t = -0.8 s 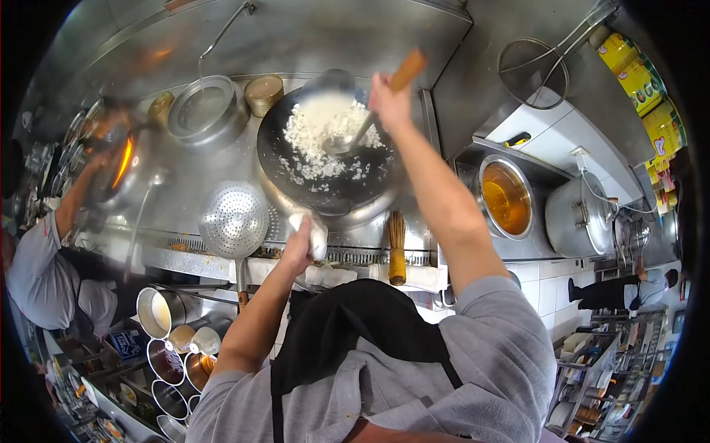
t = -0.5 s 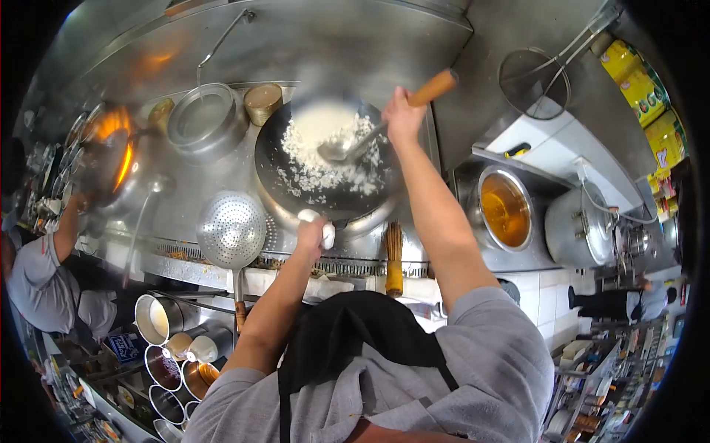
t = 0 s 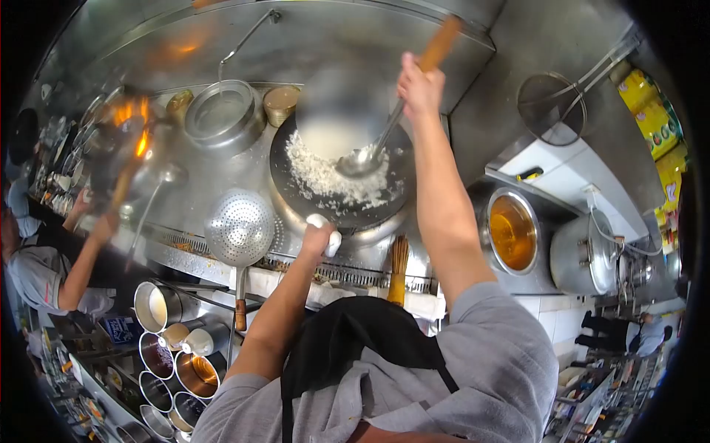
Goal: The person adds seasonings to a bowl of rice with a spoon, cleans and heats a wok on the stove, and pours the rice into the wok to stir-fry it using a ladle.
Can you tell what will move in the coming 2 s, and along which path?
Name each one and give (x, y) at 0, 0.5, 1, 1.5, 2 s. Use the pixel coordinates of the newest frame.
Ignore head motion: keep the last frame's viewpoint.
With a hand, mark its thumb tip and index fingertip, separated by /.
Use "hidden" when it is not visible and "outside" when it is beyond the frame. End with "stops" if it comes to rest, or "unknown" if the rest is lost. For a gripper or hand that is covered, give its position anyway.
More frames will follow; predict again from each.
metal ladle with wooden handle: (398, 109) (368, 128) (365, 126) (364, 156) (374, 141)
right hand: (406, 55)/(409, 70) (348, 100)/(353, 116) (332, 93)/(347, 115) (347, 124)/(355, 141) (363, 116)/(368, 125)

